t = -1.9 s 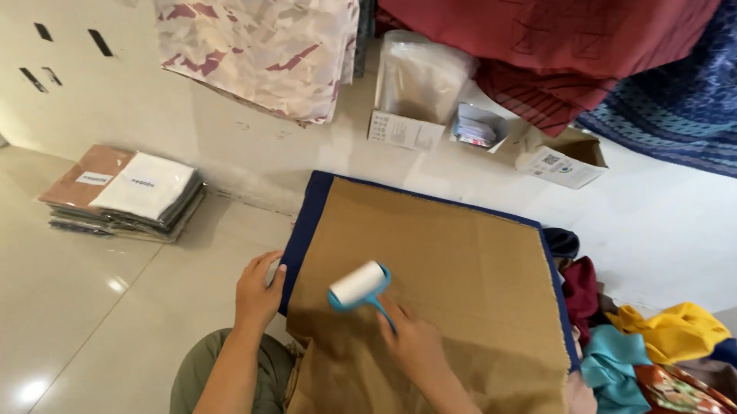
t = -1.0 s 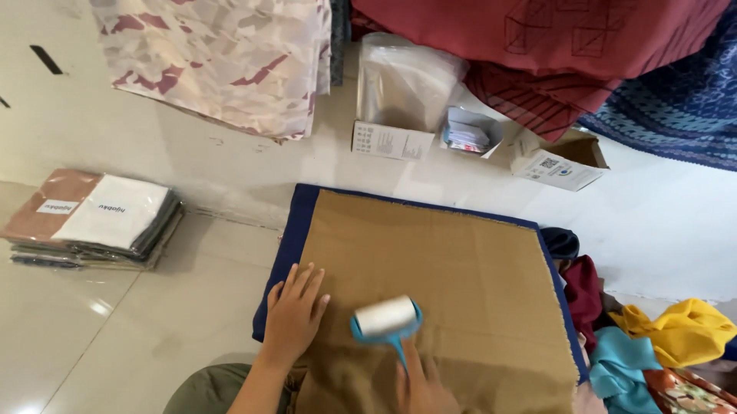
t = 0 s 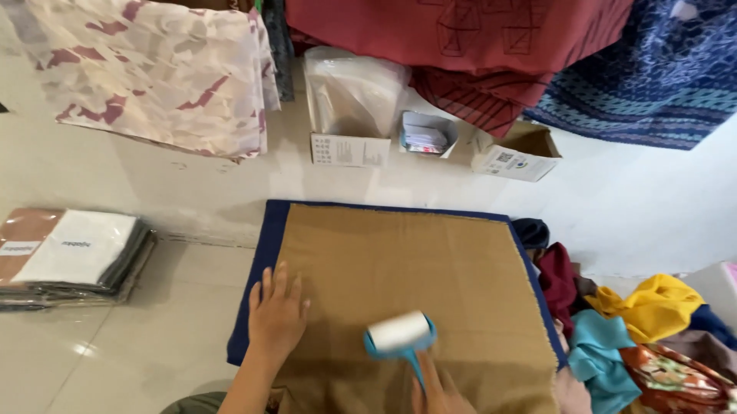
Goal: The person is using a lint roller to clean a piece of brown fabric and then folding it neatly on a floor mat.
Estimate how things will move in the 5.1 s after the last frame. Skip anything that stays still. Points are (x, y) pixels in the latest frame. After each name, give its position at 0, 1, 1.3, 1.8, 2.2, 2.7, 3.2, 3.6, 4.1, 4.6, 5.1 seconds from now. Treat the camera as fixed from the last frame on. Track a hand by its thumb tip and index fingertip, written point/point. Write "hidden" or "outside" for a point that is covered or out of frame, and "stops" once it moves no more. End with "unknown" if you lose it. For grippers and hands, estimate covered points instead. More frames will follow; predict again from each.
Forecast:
blue-handled lint roller: (402, 338) (431, 345) (402, 228) (434, 326) (465, 307) (449, 239) (507, 323) (476, 215) (535, 360) (507, 223) (568, 369)
left hand: (308, 304)/(295, 276) (322, 294)/(308, 266) (321, 297)/(307, 268) (322, 293)/(307, 265) (323, 296)/(308, 267) (323, 300)/(309, 269) (324, 303)/(310, 271) stops
right hand: (411, 376)/(417, 344) (441, 377)/(447, 347) (403, 256)/(413, 237) (442, 345)/(449, 316) (477, 347)/(485, 319) (460, 270)/(469, 248) (524, 366)/(532, 337) (489, 238)/(496, 220) (553, 412)/(563, 376) (519, 245)/(528, 231) outside/(599, 385)

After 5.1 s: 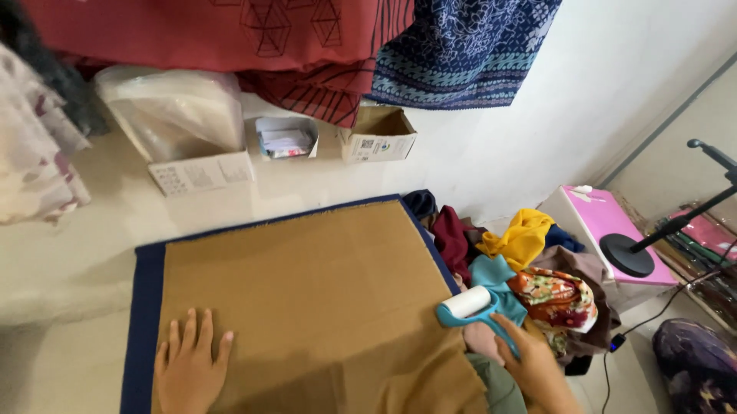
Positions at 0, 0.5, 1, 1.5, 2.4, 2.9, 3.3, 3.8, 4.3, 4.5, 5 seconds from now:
blue-handled lint roller: (472, 309) (238, 369) (429, 296) (452, 174) (383, 106) stops
brown fabric: (305, 316) (305, 316) (305, 316) (305, 316) (324, 335) (329, 336) (327, 334) (333, 347) (308, 293) (305, 282) (303, 294)
left hand: (230, 339)/(205, 313) (199, 361)/(191, 338) (204, 362)/(190, 341) (185, 374)/(172, 352) (158, 403)/outside outside outside (130, 370)/(137, 372) (134, 217)/(130, 219) (161, 223)/(158, 226) (163, 241)/(151, 238)
right hand: (495, 344)/(492, 315) (279, 378)/(260, 366) (463, 299)/(443, 290) (495, 225)/(486, 188) (478, 292)/(471, 293) (463, 328)/(462, 324) (455, 340)/(458, 341) (478, 271)/(479, 271) (421, 174)/(423, 171) (403, 189)/(408, 187) (398, 203)/(408, 202)

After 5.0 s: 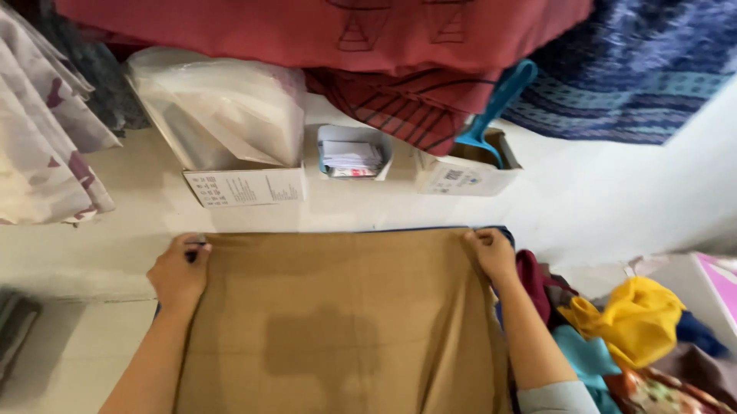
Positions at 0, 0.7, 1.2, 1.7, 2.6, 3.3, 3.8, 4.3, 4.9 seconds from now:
blue-handled lint roller: (476, 132) (476, 132) (476, 132) (476, 132) (476, 132) (476, 132) (476, 132) (493, 113) (494, 123)
brown fabric: (343, 322) (355, 389) outside outside (356, 352) stops
left hand: (207, 246)/(196, 240) outside outside outside (266, 346)/(246, 310) (271, 315)/(257, 278) (268, 321)/(254, 285) (190, 361)/(182, 337) (155, 400)/(154, 377)
right hand: (470, 238)/(480, 238) (509, 407)/(530, 400) (541, 412)/(555, 390) (543, 404)/(556, 390) (423, 358)/(419, 318) (385, 298)/(377, 267) (544, 209)/(534, 207) (524, 78)/(560, 46) (549, 147)/(562, 135)

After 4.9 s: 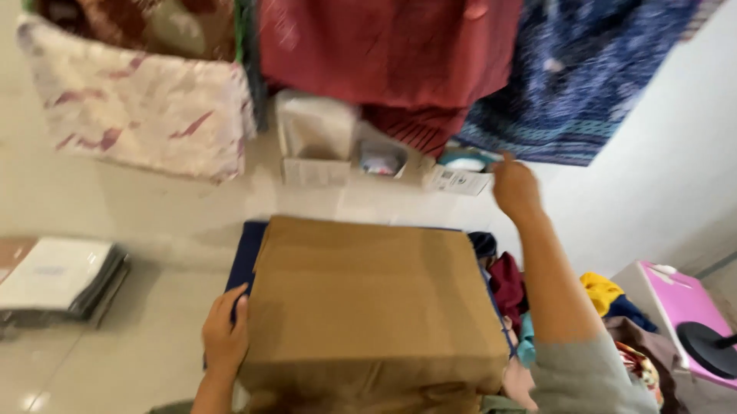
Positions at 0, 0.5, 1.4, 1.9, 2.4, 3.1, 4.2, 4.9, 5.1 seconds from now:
blue-handled lint roller: (470, 161) (331, 340) (353, 361) (323, 236) (396, 359) (388, 304) (444, 353) (430, 243) (456, 298)
left hand: (244, 303)/(244, 289) (242, 301)/(241, 290) (283, 308)/(277, 285) (282, 311)/(272, 289) (284, 315)/(273, 291) (282, 318)/(271, 292) (282, 321)/(271, 294) stops
right hand: (497, 171)/(506, 166) (360, 372)/(355, 340) (368, 372)/(368, 344) (323, 260)/(332, 239) (404, 378)/(412, 343) (397, 340)/(405, 316) (458, 394)/(466, 366) (441, 262)/(448, 245) (470, 330)/(478, 309)

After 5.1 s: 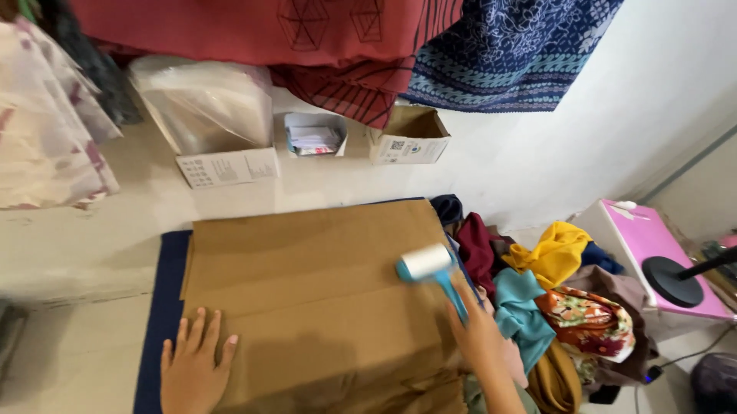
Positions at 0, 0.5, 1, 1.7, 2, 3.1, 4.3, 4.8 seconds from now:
blue-handled lint roller: (430, 268) (445, 251) (440, 230) (492, 223) (455, 110) (433, 137) stops
brown fabric: (317, 308) (317, 308) (317, 308) (317, 308) (317, 308) (338, 352) (324, 298) (316, 284)
left hand: (235, 344)/(213, 313) (235, 345)/(213, 316) (235, 344)/(214, 316) (202, 345)/(186, 325) (194, 329)/(177, 311) outside (156, 214)/(153, 221) (190, 238)/(183, 244)
right hand: (451, 309)/(456, 285) (461, 283)/(469, 263) (456, 259)/(463, 240) (538, 285)/(550, 252) (493, 153)/(495, 133) (493, 340)/(498, 340) (451, 190)/(451, 187) (426, 213)/(419, 213)

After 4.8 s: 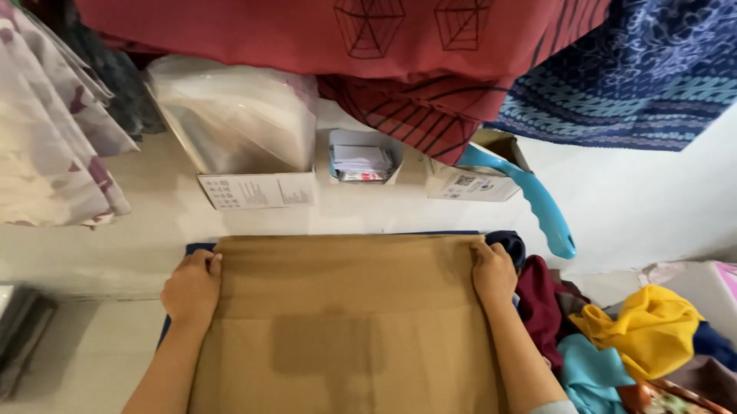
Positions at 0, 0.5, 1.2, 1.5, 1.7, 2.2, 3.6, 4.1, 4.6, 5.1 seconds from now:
blue-handled lint roller: (512, 175) (512, 175) (512, 175) (512, 175) (512, 175) (503, 155) outside (283, 271) outside (343, 257)
brown fabric: (348, 324) (358, 363) (373, 386) (374, 400) (369, 380) stops
left hand: (218, 260)/(210, 265) (153, 408)/outside outside outside outside outside outside (249, 380)/(230, 345) stops
right hand: (481, 253)/(472, 251) (567, 405)/(571, 394) outside/(569, 397) outside/(571, 398) (560, 407)/(576, 373) (542, 185)/(559, 155) outside (289, 312)/(293, 282) outside (348, 299)/(356, 270)

